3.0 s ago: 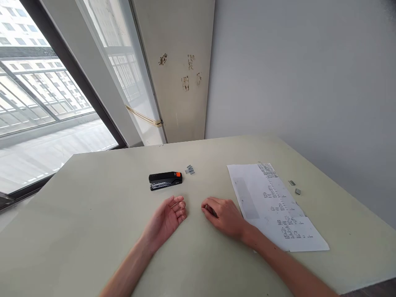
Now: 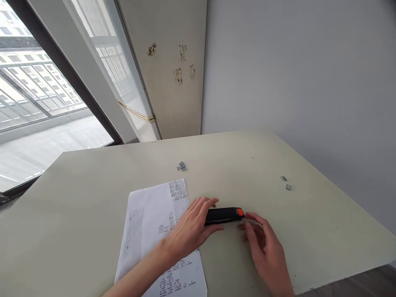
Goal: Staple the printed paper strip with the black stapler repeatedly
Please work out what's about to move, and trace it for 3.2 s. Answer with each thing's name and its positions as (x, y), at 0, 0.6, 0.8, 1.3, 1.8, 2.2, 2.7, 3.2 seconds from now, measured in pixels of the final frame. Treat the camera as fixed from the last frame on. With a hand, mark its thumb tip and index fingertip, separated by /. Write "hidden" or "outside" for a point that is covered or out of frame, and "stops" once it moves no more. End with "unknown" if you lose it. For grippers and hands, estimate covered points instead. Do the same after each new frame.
left hand: (221, 229)/(221, 204) (201, 248)/(203, 210) (201, 238)/(205, 211) (204, 231)/(205, 214) (197, 225)/(197, 220) (187, 229)/(187, 220) (175, 176)/(174, 171) (177, 174)/(177, 173)
right hand: (248, 224)/(245, 214) (244, 208)/(235, 208) (244, 208)/(234, 208) (241, 209)/(234, 208) (226, 222)/(231, 210) (226, 221)/(230, 211) stops

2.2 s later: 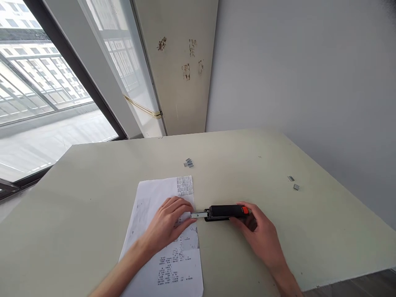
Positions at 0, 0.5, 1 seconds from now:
left hand: (196, 222)/(196, 213) (183, 170)/(181, 166) (185, 169)/(184, 168)

